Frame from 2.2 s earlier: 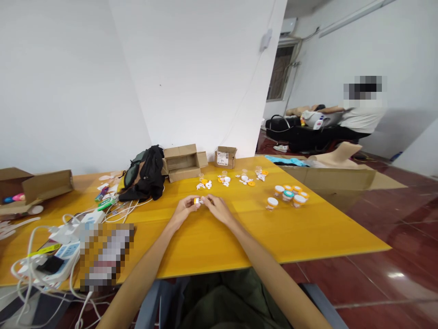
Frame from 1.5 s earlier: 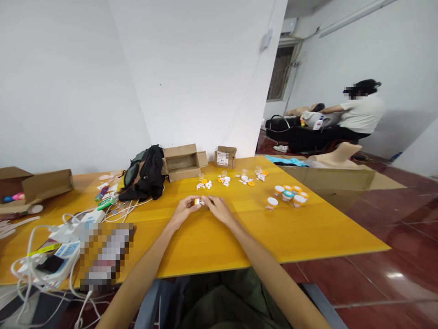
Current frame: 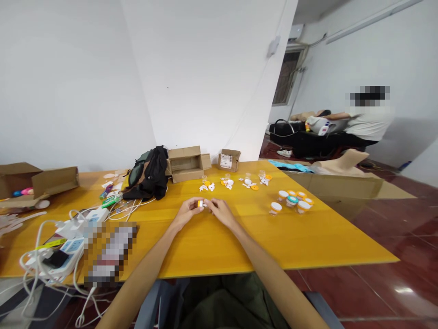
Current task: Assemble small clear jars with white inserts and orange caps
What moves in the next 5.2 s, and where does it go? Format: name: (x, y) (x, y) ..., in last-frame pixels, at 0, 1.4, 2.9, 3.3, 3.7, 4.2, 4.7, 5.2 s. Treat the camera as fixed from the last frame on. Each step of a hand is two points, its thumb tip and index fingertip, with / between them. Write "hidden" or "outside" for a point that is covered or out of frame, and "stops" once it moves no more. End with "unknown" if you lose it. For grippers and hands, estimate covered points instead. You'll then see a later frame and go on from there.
orange cap with white insert: (200, 204) (201, 203) hidden (267, 197) stops
small clear jar: (205, 204) (205, 203) hidden (265, 202) stops
round white insert: (211, 187) (211, 187) (212, 186) hidden hidden hidden hidden (197, 204)
small clear jar: (204, 179) (204, 179) hidden hidden hidden hidden hidden (194, 193)
left hand: (205, 209)/(204, 200) (202, 201)/(201, 197) (214, 189)/(213, 180) (215, 185)/(215, 184) (213, 186)/(214, 185) (208, 195)/(210, 192) (204, 203)/(206, 194) (193, 198)/(193, 188)
right hand: (203, 200)/(207, 211) (204, 199)/(207, 209) (260, 199)/(261, 193) (234, 206)/(231, 199) (218, 207)/(217, 200) (215, 208)/(214, 201) (216, 208)/(213, 203) (212, 206)/(209, 202)

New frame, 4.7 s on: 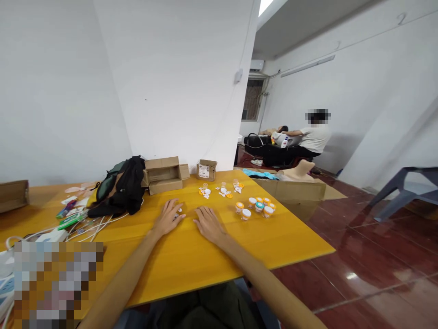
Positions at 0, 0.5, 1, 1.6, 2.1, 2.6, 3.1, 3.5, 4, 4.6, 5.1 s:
round white insert: hidden (175, 217) (176, 218) (183, 218) (188, 220) (190, 218) (190, 220) (197, 219) (204, 222) (192, 224) (190, 226)
small white plastic disc: hidden (180, 210) (180, 210) (180, 210) (180, 210) (180, 210) (181, 212) (187, 221) (190, 226) hidden hidden
left hand: (182, 216)/(185, 206) (171, 210)/(172, 201) (171, 209)/(172, 203) (168, 215)/(169, 206) (166, 215)/(167, 205) (176, 208)/(181, 206) (179, 211)/(182, 213) (187, 220)/(188, 223) (191, 226)/(192, 229) (182, 214)/(185, 216) (187, 220)/(188, 225)
right hand: (194, 220)/(192, 215) (190, 218)/(187, 214) (173, 224)/(172, 212) (181, 222)/(179, 218) (187, 222)/(185, 218) (187, 221)/(187, 219) (187, 223)/(187, 220) (194, 220)/(192, 219) (201, 226)/(198, 220) (191, 226)/(188, 223) (188, 229)/(186, 227)

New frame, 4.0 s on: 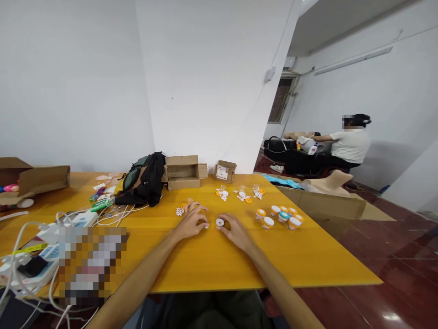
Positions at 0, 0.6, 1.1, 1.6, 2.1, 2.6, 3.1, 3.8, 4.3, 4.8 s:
round white insert: (220, 223) (208, 223) stops
left hand: (207, 225)/(208, 228) (199, 211)/(201, 214) (204, 219)/(204, 223) (203, 221)/(205, 227) (192, 210)/(198, 209) (184, 213)/(187, 201) (183, 209)/(186, 202) (181, 205)/(184, 203) (177, 206)/(185, 207) (180, 207)/(185, 207)
right hand: (217, 227)/(214, 220) (207, 225)/(205, 222) (204, 228)/(202, 225) (204, 229)/(203, 226) (204, 229)/(203, 225) (206, 225)/(202, 227) stops

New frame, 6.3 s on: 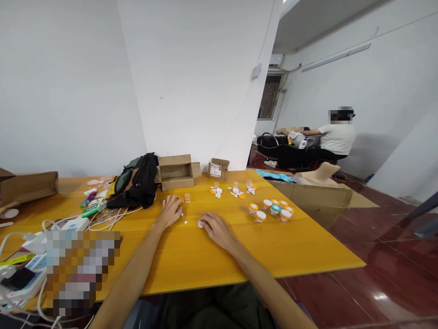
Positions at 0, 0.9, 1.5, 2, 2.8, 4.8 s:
round white insert: (201, 224) (200, 224) (200, 224) (200, 224) (187, 223) (202, 224)
small white plastic fitting: hidden (172, 207) (172, 207) (174, 210) (172, 207) (178, 214)
left hand: (178, 209)/(185, 205) (171, 206)/(179, 204) (171, 209)/(178, 210) (176, 211)/(181, 213) (173, 210)/(176, 211) (181, 215)/(185, 218)
right hand: (201, 222)/(197, 226) (201, 221)/(198, 226) (201, 222)/(198, 226) (202, 222)/(198, 226) (185, 224)/(183, 223) unknown

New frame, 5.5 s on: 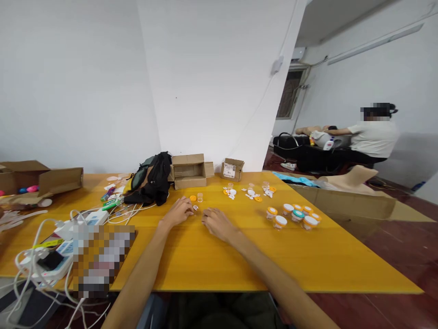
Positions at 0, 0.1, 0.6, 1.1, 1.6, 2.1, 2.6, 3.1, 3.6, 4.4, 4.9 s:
tiny white plug: (210, 219) (212, 218) (217, 217) (219, 219) hidden hidden hidden hidden hidden hidden hidden
small white plastic fitting: (190, 212) (189, 212) (193, 213) (208, 220) (212, 222) (212, 222) hidden hidden hidden hidden hidden
left hand: (192, 213)/(193, 216) (192, 213)/(193, 216) (195, 215)/(198, 218) (209, 221)/(211, 224) (211, 223)/(214, 226) (212, 222)/(214, 226) (213, 223)/(215, 226) (215, 229)/(214, 227) stops
right hand: (204, 222)/(202, 226) (204, 222)/(202, 225) (219, 214)/(217, 219) (218, 221)/(218, 224) stops

